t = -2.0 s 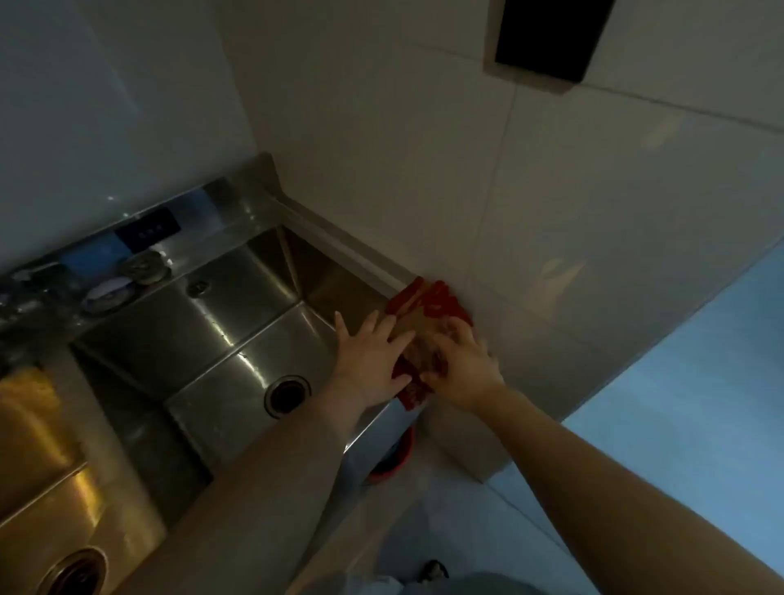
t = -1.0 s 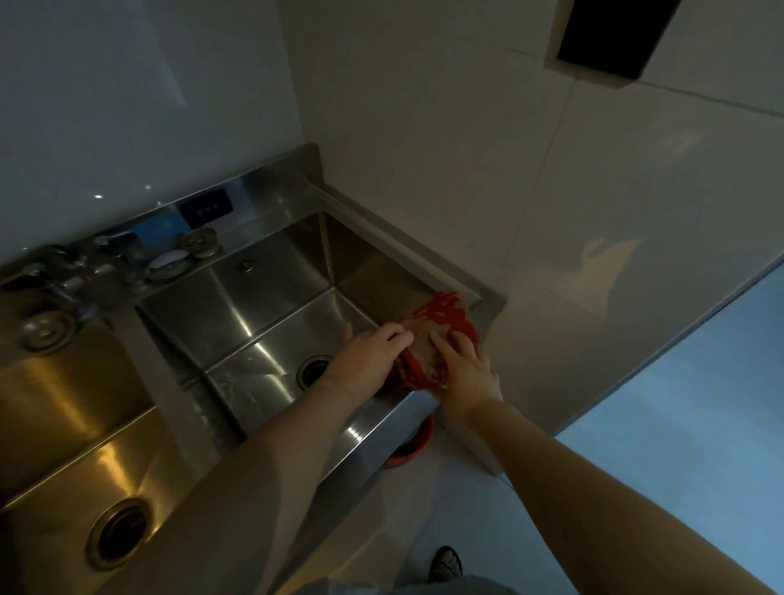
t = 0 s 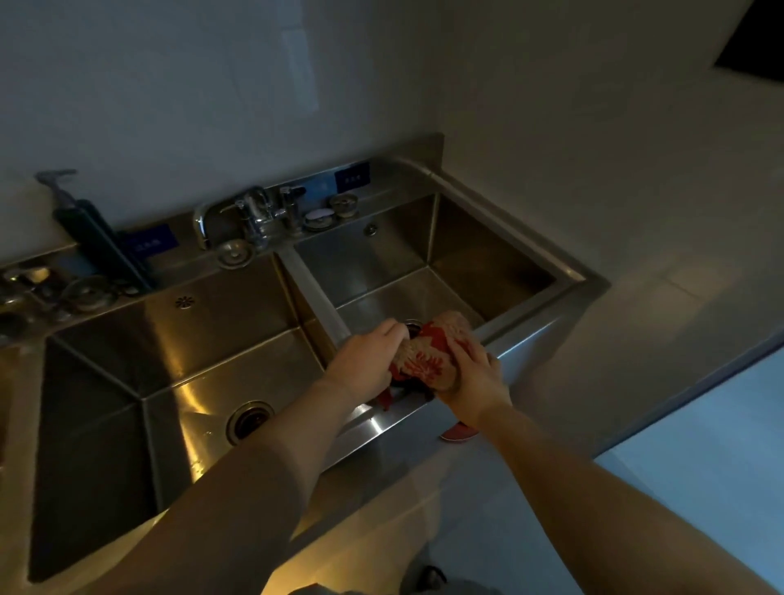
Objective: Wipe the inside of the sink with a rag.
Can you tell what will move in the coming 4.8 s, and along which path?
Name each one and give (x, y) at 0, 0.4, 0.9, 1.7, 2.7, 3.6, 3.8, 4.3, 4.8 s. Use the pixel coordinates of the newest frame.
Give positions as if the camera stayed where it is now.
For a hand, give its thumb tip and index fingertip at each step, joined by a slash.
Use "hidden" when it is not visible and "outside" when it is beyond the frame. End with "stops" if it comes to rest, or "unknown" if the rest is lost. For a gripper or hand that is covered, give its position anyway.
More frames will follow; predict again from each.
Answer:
red and tan patterned rag: (426, 357) (391, 363) (311, 369) (168, 413) (197, 397) (197, 419) (202, 422) (215, 420) (201, 398)
left hand: (386, 364)/(403, 344) (368, 387)/(371, 341) (276, 374)/(272, 353) (131, 429)/(147, 376) (175, 411)/(180, 370) (195, 434)/(199, 407) (207, 438)/(206, 413) (216, 436)/(217, 406) (206, 419)/(196, 399)
right hand: (434, 388)/(446, 338) (417, 358)/(408, 338) (325, 367)/(314, 338) (189, 376)/(181, 371) (212, 361)/(201, 362) (208, 425)/(203, 402) (214, 429)/(209, 406) (215, 434)/(214, 408) (208, 416)/(201, 397)

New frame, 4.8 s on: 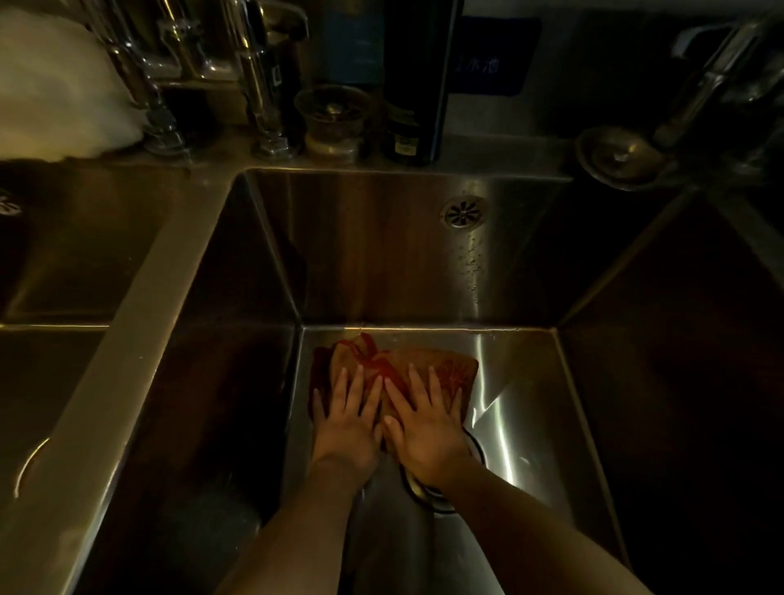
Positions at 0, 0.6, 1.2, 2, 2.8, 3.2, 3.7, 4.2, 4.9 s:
red and tan patterned rag: (387, 377) (388, 353) (381, 377) (425, 375) (486, 367) (490, 384) (492, 390) (497, 370) (517, 388)
left hand: (382, 416)/(378, 372) (385, 371)/(382, 336) (368, 412)/(369, 369) (370, 409)/(353, 365) (416, 410)/(397, 362) (411, 416)/(399, 367) stops
right hand: (388, 414)/(387, 375) (392, 371)/(388, 340) (392, 403)/(385, 381) (372, 385)/(371, 348) (438, 385)/(448, 343) (449, 399)/(450, 381) (453, 402)/(449, 381) (455, 380)/(465, 344) (468, 394)/(491, 365)

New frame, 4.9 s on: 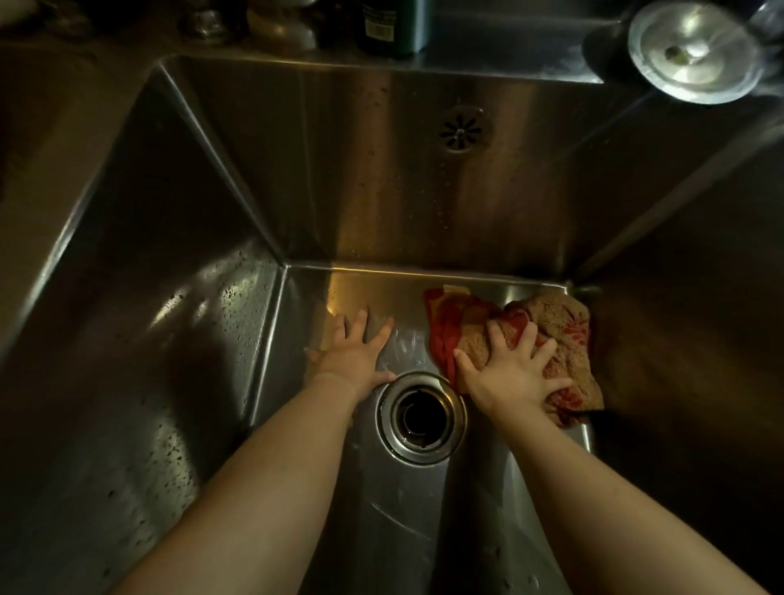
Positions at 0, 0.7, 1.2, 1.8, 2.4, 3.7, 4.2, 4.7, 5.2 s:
red and tan patterned rag: (513, 347) (494, 336) (468, 340) (415, 319) (360, 326) (352, 320) (346, 344) (349, 377) (351, 369)
left hand: (396, 373)/(394, 315) (398, 366)/(392, 311) (411, 339)/(418, 297) (435, 341)/(440, 301) (416, 333)/(397, 293) (396, 322)/(379, 290) (369, 369)/(373, 323) (344, 383)/(383, 349) (379, 379)/(364, 326)
right hand: (458, 349)/(490, 319) (449, 351)/(468, 302) (422, 351)/(468, 308) (456, 342)/(471, 313) (455, 333)/(466, 303) (450, 344)/(475, 308) (452, 346)/(475, 311) (457, 352)/(474, 316) (456, 352)/(472, 317)

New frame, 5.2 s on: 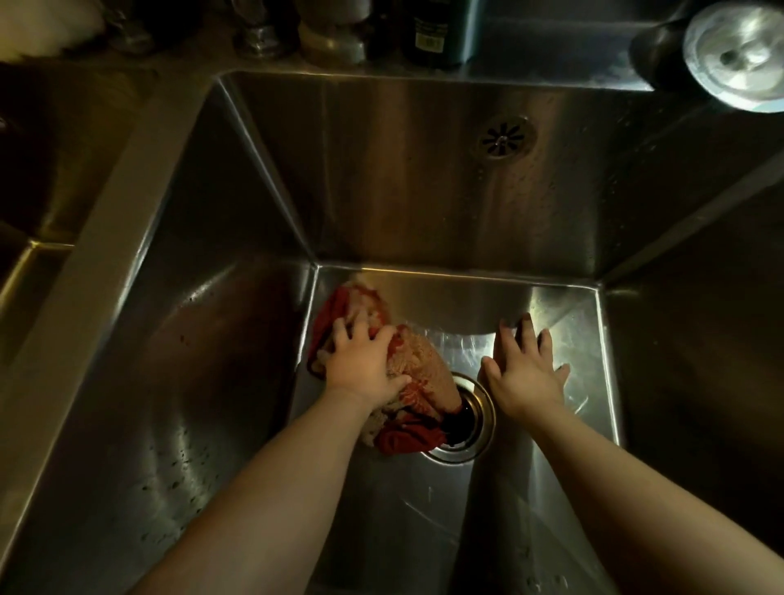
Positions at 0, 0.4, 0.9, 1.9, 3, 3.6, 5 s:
red and tan patterned rag: (382, 368) (354, 335) (353, 360) (376, 336) (426, 346) (548, 364) (548, 372)
left hand: (409, 378)/(394, 326) (379, 341)/(378, 277) (391, 363)/(377, 309) (403, 315)/(402, 284) (397, 337)/(393, 295) (458, 353)/(459, 316) (449, 357)/(455, 318)
right hand: (485, 353)/(501, 319) (485, 352)/(503, 318) (489, 350)/(502, 317) (507, 366)/(512, 332) (403, 360)/(432, 302) (526, 367)/(549, 320) (518, 332)/(544, 299)

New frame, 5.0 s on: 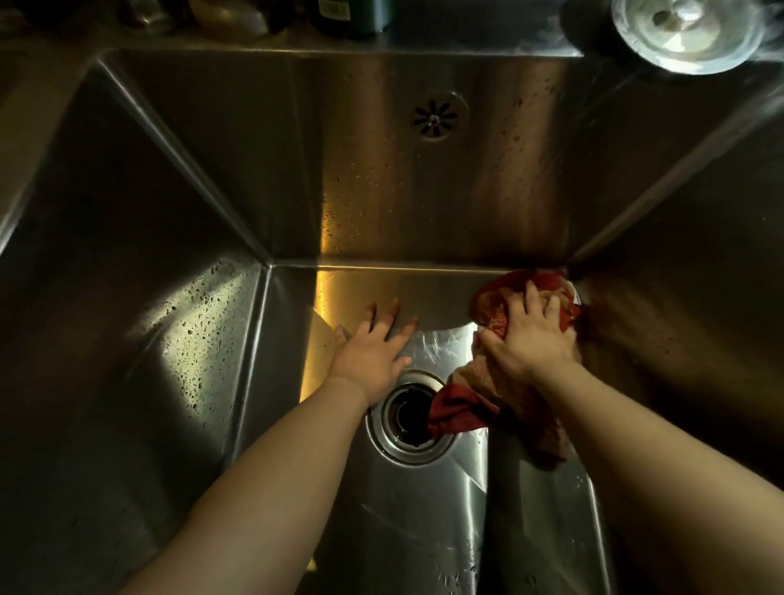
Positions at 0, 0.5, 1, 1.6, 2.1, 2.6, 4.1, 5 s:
red and tan patterned rag: (513, 363) (509, 409) (495, 425) (478, 422) (450, 398) (453, 397) (326, 451) (287, 384)
left hand: (411, 354)/(416, 312) (392, 392)/(399, 345) (387, 405)/(394, 355) (383, 409)/(392, 358) (379, 378)/(380, 329) (471, 432)/(475, 351) (344, 477)/(356, 419) (293, 398)/(319, 336)
right hand: (481, 324)/(507, 288) (468, 412)/(496, 348) (473, 410)/(482, 354) (453, 411)/(457, 358) (429, 363)/(450, 322) (507, 390)/(516, 352) (456, 382)/(470, 342) (457, 383)/(468, 342)

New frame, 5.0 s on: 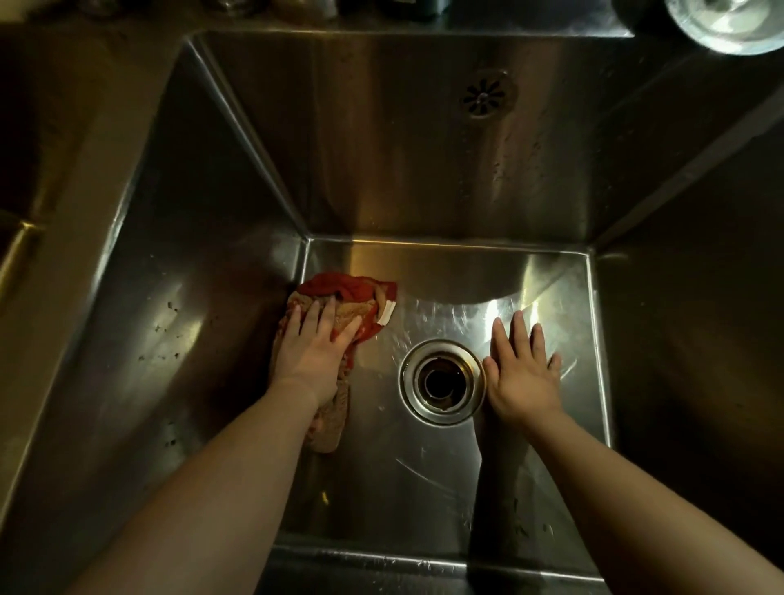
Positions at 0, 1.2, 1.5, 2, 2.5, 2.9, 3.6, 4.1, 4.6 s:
red and tan patterned rag: (328, 348) (332, 338) (334, 363) (364, 386) (403, 421) (434, 410) (445, 418) (440, 422) (434, 467)
left hand: (333, 362)/(358, 306) (330, 356)/(361, 298) (330, 383)/(364, 327) (367, 393)/(402, 350) (424, 450)/(463, 410) (453, 422)/(491, 382) (427, 403)/(428, 351) (379, 401)/(379, 357) (369, 413)/(374, 363)
right hand: (486, 353)/(497, 316) (489, 358)/(501, 321) (490, 366)/(499, 328) (495, 374)/(502, 336) (506, 374)/(513, 337) (513, 375)/(520, 338) (432, 389)/(448, 339) (415, 453)/(417, 394) (418, 531)/(397, 466)

